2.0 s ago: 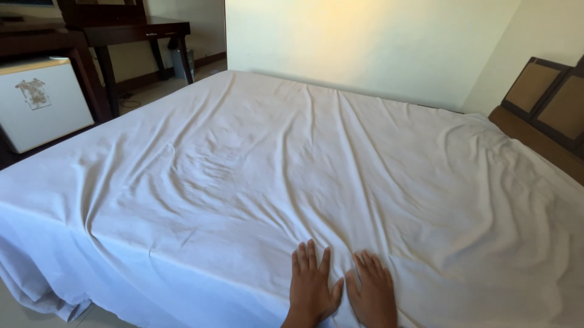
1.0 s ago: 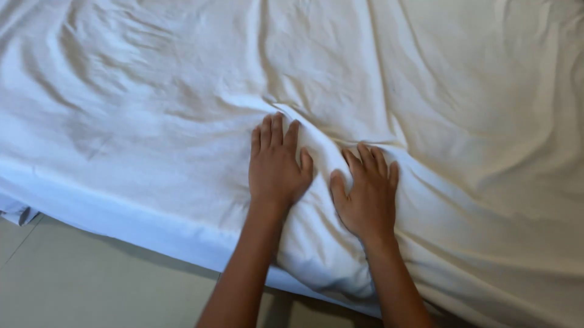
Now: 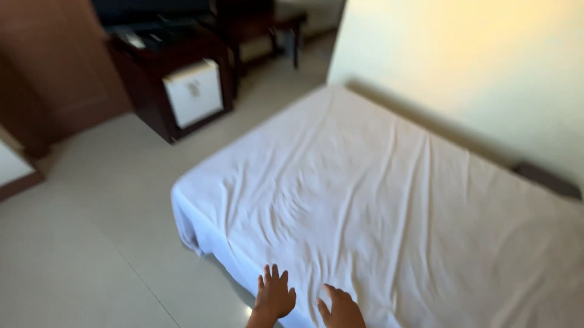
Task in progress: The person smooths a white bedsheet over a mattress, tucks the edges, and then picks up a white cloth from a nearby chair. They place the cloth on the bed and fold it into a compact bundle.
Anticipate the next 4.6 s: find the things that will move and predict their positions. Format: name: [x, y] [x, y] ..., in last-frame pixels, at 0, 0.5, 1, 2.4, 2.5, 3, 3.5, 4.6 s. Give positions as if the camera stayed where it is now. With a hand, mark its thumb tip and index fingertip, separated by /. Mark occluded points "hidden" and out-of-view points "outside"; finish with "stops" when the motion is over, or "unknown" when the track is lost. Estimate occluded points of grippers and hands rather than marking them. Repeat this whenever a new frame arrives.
left hand: [293, 285]/[284, 268] [236, 234]/[227, 210] outside/[107, 316] outside outside outside unknown
right hand: [319, 298]/[326, 283] [261, 228]/[265, 206] [132, 320]/[126, 290] outside outside outside unknown

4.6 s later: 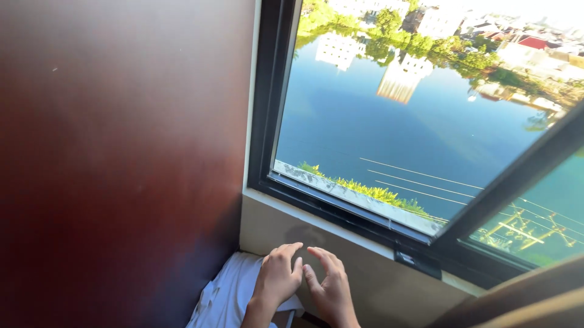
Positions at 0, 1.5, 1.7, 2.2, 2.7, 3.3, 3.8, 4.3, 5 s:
crumpled white cloth: [233, 293] [233, 293] [233, 293] [233, 293] [233, 293] [230, 307] [228, 308] [234, 289] outside
left hand: [300, 261]/[300, 244] [261, 256]/[250, 249] [261, 273]/[250, 266] [265, 311]/[253, 308] [266, 314]/[233, 310] [267, 320]/[236, 315] [245, 319]/[243, 316] [242, 311]/[235, 309] outside
right hand: [306, 268]/[310, 249] [276, 235]/[268, 223] [277, 250]/[270, 239] [276, 282]/[267, 267] [269, 300]/[253, 275] [259, 309]/[255, 282] [259, 296]/[260, 290] [259, 281]/[255, 278] outside

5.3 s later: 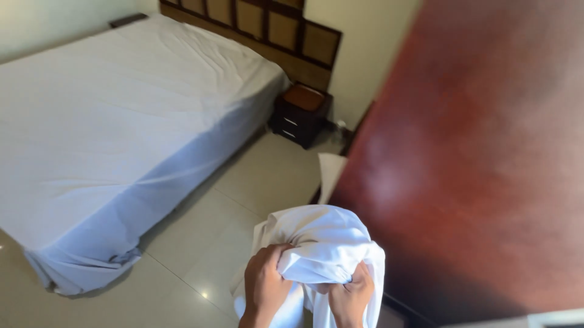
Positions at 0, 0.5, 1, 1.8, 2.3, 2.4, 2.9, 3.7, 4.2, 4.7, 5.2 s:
crumpled white cloth: [315, 251] [241, 218] [194, 203] [131, 184] [80, 180] [76, 178] [68, 162] [64, 155] [82, 140] [111, 80] [127, 114]
left hand: [292, 265]/[290, 248] [198, 235]/[191, 219] [142, 214]/[129, 199] [34, 189]/[18, 171] outside outside outside outside outside outside [21, 22]/[21, 14]
right hand: [332, 268]/[332, 257] [243, 224]/[246, 213] [185, 193]/[185, 184] [78, 161]/[75, 153] [3, 148]/[2, 139] outside outside outside [20, 77]/[21, 71] outside [60, 15]/[60, 13]

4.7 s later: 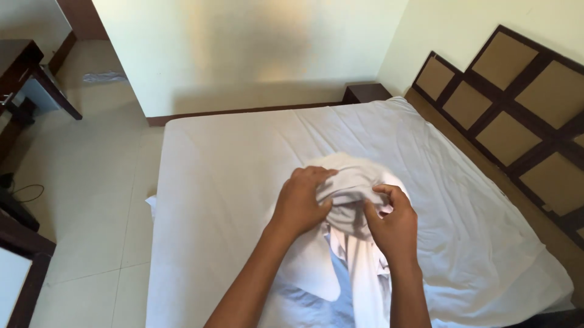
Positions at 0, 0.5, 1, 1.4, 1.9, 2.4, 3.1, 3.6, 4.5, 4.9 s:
crumpled white cloth: [342, 214] [332, 254] stops
left hand: [325, 200]/[333, 175] [331, 245]/[337, 226] [271, 286]/[280, 266] outside/[187, 308] outside outside outside [171, 317]/[185, 301] [298, 250]/[305, 242] [293, 285]/[300, 267]
right hand: [366, 204]/[376, 191] [384, 238]/[384, 230] [345, 287]/[347, 273] outside/[236, 325] outside outside outside outside [329, 271]/[330, 259] [302, 280]/[316, 273]

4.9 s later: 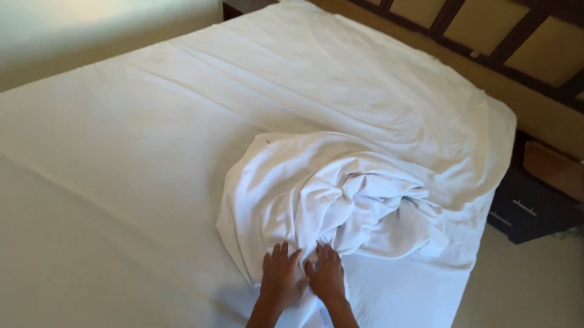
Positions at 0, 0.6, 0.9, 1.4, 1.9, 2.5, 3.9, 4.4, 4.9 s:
crumpled white cloth: [327, 202] [328, 202] [328, 203] [324, 210] [320, 216] [316, 219] [322, 210] [313, 216] [314, 213]
left hand: [305, 279]/[299, 249] [299, 310]/[297, 281] [298, 310]/[297, 282] [282, 298]/[282, 286] [234, 307]/[234, 287] [215, 309]/[210, 283] [210, 299]/[216, 277] [194, 327]/[200, 298] [227, 326]/[210, 298]
right hand: [309, 262]/[321, 241] [320, 277]/[340, 259] [322, 274]/[342, 257] [313, 279]/[317, 265] [246, 296]/[247, 295] outside/[245, 312] outside/[238, 321] outside outside/[281, 319]

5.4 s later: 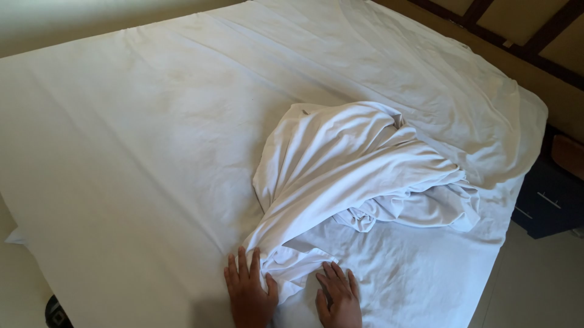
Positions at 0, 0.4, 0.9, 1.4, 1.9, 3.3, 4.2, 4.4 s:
crumpled white cloth: [356, 178] [354, 179] [351, 178] [349, 178] [353, 172] [345, 193] [326, 173] [323, 175]
left hand: [267, 276]/[255, 249] [256, 285]/[260, 252] [199, 294]/[205, 258] [277, 278]/[258, 242] [322, 223]/[318, 190] [302, 289]/[311, 268] [214, 196]/[205, 179] [224, 214]/[219, 189]
right hand: [322, 291]/[320, 275] [297, 290]/[301, 266] [232, 313]/[230, 281] [322, 276]/[318, 260] [359, 210]/[373, 185] [362, 268]/[354, 250] [236, 190]/[234, 172] [232, 196]/[231, 176]

